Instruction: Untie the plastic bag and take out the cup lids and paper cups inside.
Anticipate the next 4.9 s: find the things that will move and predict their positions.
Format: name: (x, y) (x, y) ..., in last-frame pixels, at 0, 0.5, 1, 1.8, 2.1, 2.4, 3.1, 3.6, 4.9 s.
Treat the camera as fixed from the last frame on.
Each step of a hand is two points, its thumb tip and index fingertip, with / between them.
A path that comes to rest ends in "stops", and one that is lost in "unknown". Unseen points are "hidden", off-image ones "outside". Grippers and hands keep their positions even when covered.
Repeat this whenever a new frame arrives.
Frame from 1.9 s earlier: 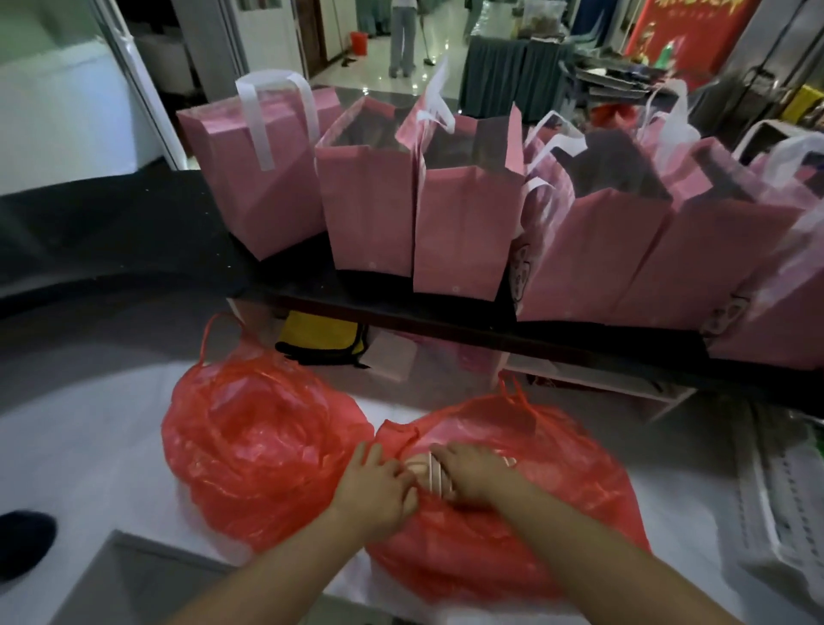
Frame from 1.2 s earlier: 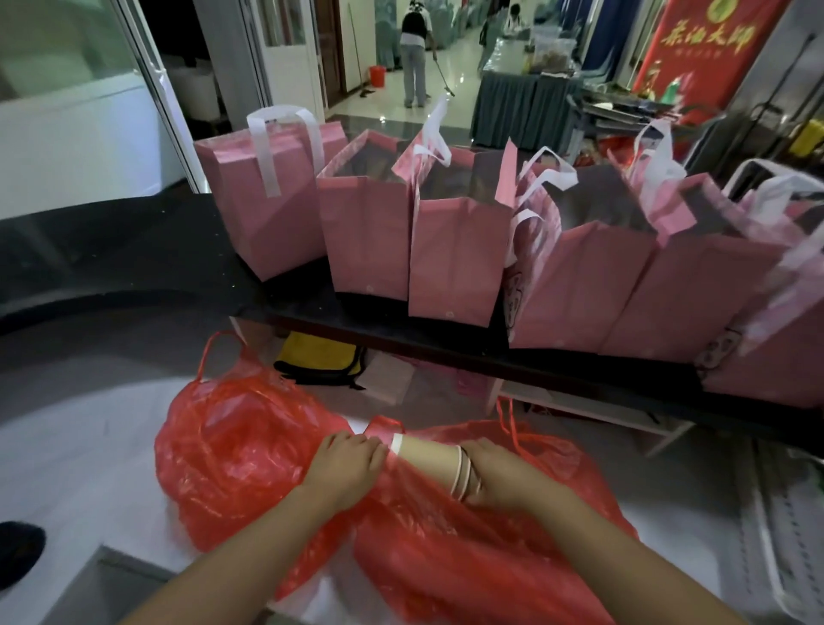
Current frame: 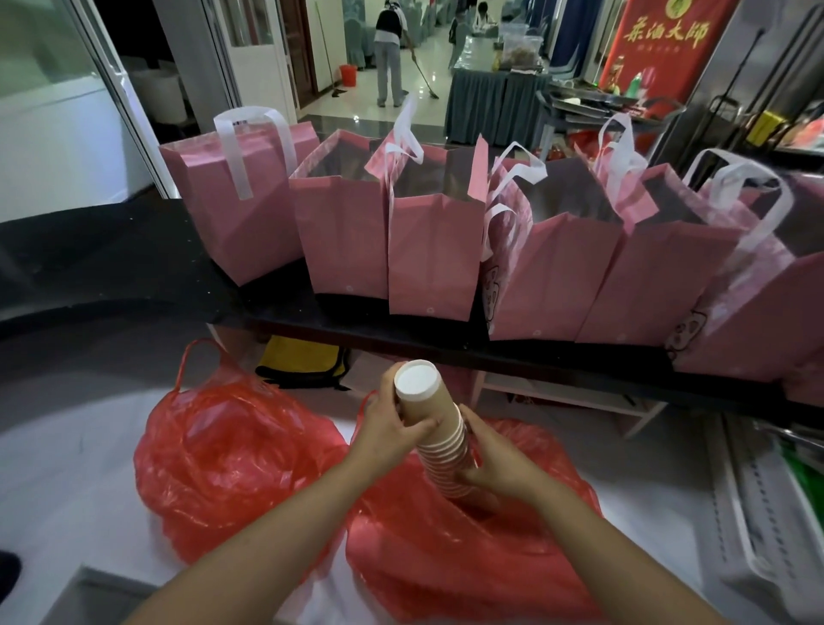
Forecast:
red plastic bag: (470, 528) (479, 527) (492, 537) (511, 539) (510, 537) (507, 532) (498, 524) (505, 518) (464, 503)
tall stack of tan paper cups: (440, 438) (442, 447) (441, 445) (462, 450) (463, 455) (466, 456) (468, 467) (517, 447) (605, 477)
left hand: (439, 421)/(411, 365) (439, 439)/(388, 380) (423, 423)/(379, 399) (438, 419)/(386, 390) (427, 414)/(367, 381) (423, 414)/(380, 396) (423, 436)/(389, 433) (499, 429)/(456, 389) (552, 573)/(555, 572)
right hand: (454, 476)/(450, 405) (495, 510)/(486, 461) (502, 520)/(503, 467) (554, 497)/(547, 466) (598, 529)/(605, 501) (603, 551)/(610, 535) (602, 525)/(584, 521) (628, 485)/(640, 457) (591, 482)/(646, 443)

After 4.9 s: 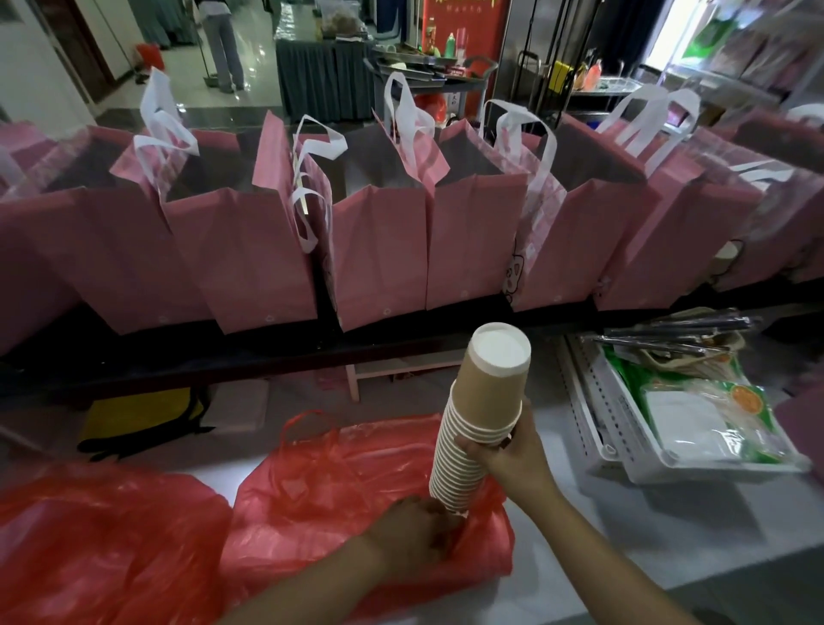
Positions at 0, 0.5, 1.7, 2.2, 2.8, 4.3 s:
red plastic bag: (360, 503) (360, 505) (361, 508) (383, 507) (359, 531) (359, 531)
tall stack of tan paper cups: (472, 432) (490, 423) (494, 410) (501, 341) (279, 406) hidden
left hand: (448, 538)/(454, 533) (468, 500)/(457, 437) (423, 479)/(437, 482) (400, 424)/(413, 421) (267, 579)/(228, 498) unknown
right hand: (455, 446)/(495, 390) (470, 445)/(510, 397) (488, 420)/(516, 380) (500, 358)/(514, 314) (237, 481)/(282, 376) unknown

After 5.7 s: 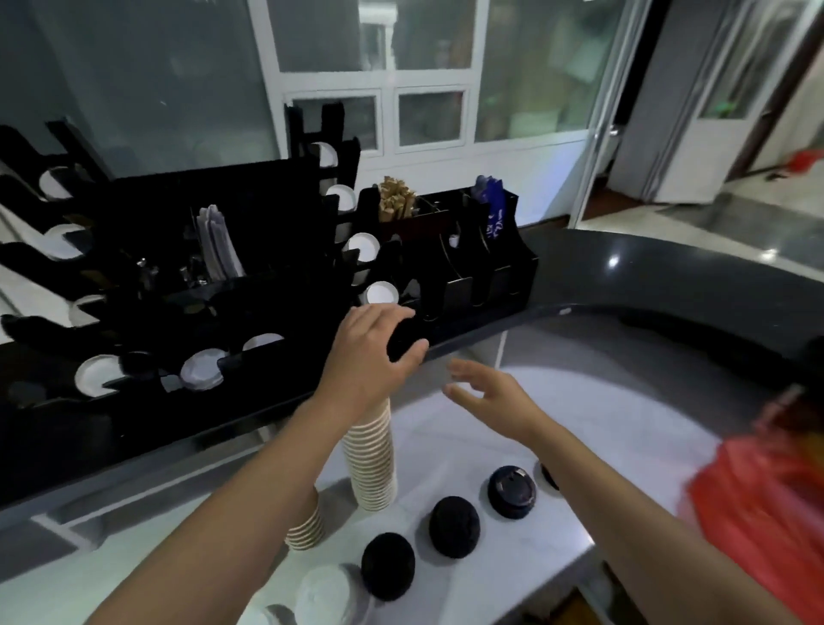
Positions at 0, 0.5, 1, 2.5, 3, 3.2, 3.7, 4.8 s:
left hand: (422, 341)/(409, 314) (783, 482)/(742, 501) outside outside outside outside outside outside
right hand: (445, 388)/(445, 364) outside outside outside outside outside outside outside

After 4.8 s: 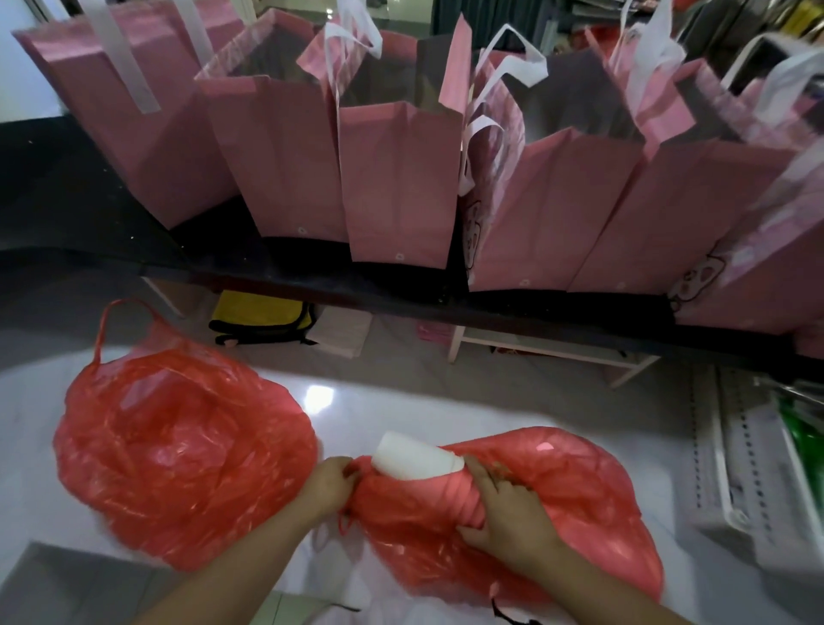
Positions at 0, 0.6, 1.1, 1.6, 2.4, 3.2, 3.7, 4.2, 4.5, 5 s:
red plastic bag: (509, 515) (510, 480) (495, 481) (489, 481) (498, 439) (465, 467) hidden hidden hidden hidden
tall stack of white paper cups: (425, 461) (441, 440) (478, 456) (483, 456) (353, 378) (182, 452) outside outside outside outside
left hand: (354, 473)/(356, 482) (396, 441)/(404, 398) (418, 449)/(457, 417) (406, 471)/(442, 429) (288, 437)/(303, 361) (144, 520)/(142, 414) outside unknown
right hand: (458, 528)/(468, 450) (477, 499)/(465, 458) (577, 480)/(594, 444) (635, 489)/(620, 476) (610, 404)/(618, 367) (329, 456)/(289, 384) (25, 608)/outside outside outside outside

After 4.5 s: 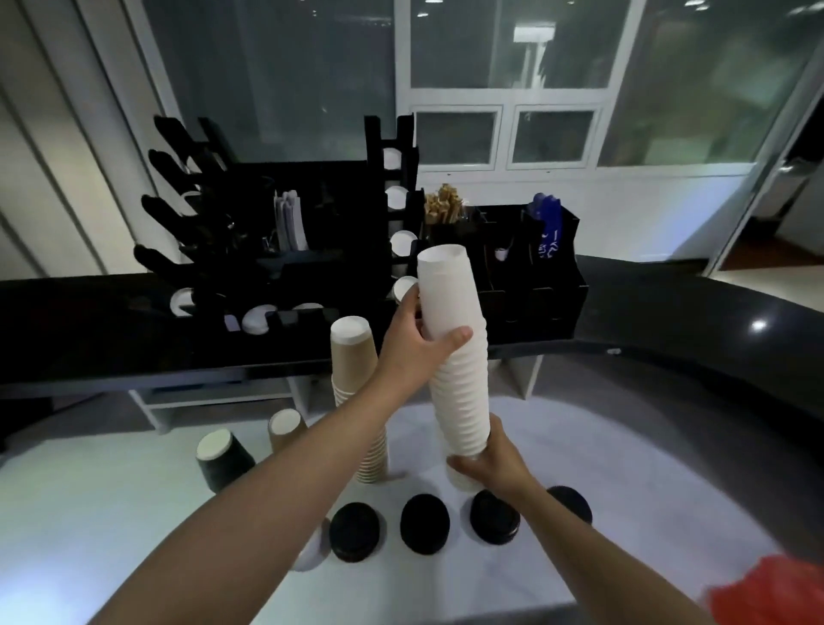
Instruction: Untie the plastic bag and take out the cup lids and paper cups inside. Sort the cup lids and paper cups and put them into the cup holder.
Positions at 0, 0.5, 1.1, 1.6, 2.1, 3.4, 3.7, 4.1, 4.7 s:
tall stack of white paper cups: (457, 363) (462, 375) (464, 380) stops
stack of white cup lids: (228, 546) (228, 546) (228, 546) (228, 546) (228, 546) (228, 546) (228, 546) (228, 546) (210, 549)
left hand: (471, 329)/(436, 283) (486, 366)/(449, 325) (484, 376)/(454, 338) (405, 445)/(408, 435) (251, 505)/(271, 491) (177, 534)/(191, 531) (165, 548)/(189, 535) (160, 548)/(194, 537) (191, 556)/(170, 556)
right hand: (449, 462)/(471, 412) (448, 447)/(459, 402) (448, 440)/(458, 401) (468, 450)/(481, 469) (354, 490)/(359, 503) (199, 497)/(212, 487) (181, 566)/(208, 504) (208, 583)/(210, 520) (197, 582)/(206, 520)

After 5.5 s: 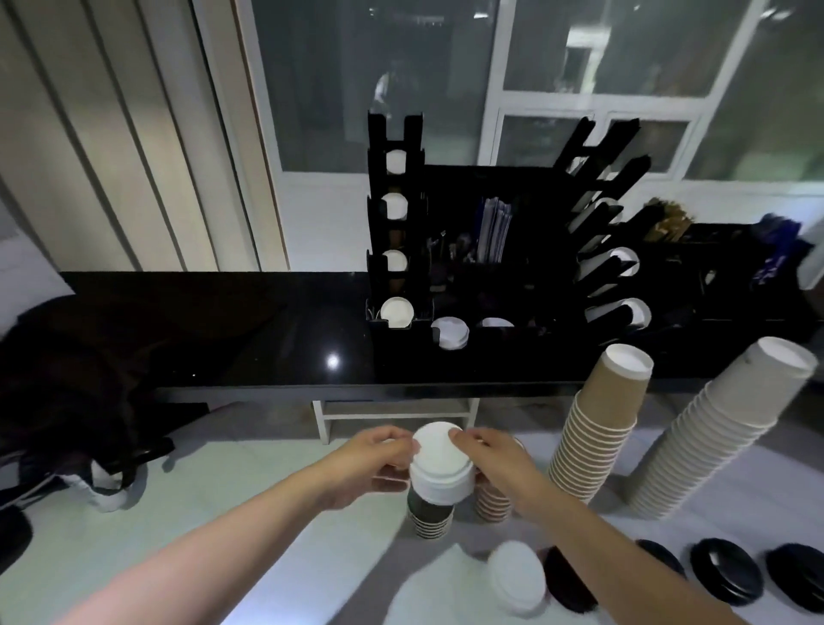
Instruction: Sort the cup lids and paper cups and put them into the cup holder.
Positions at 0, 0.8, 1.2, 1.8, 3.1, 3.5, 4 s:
stack of white cup lids: (442, 463) (463, 292) (450, 300) (451, 317) stops
left hand: (421, 451)/(422, 451) (432, 300)/(434, 284) (420, 307)/(425, 293) (425, 309)/(429, 292) (457, 407)/(475, 399) (486, 545)/(503, 536) (460, 576)/(470, 566)
right hand: (451, 434)/(452, 442) (474, 272)/(483, 292) (453, 276)/(468, 293) (455, 298)/(460, 291) (514, 366)/(510, 372) (535, 515)/(534, 504) (495, 609)/(495, 536)

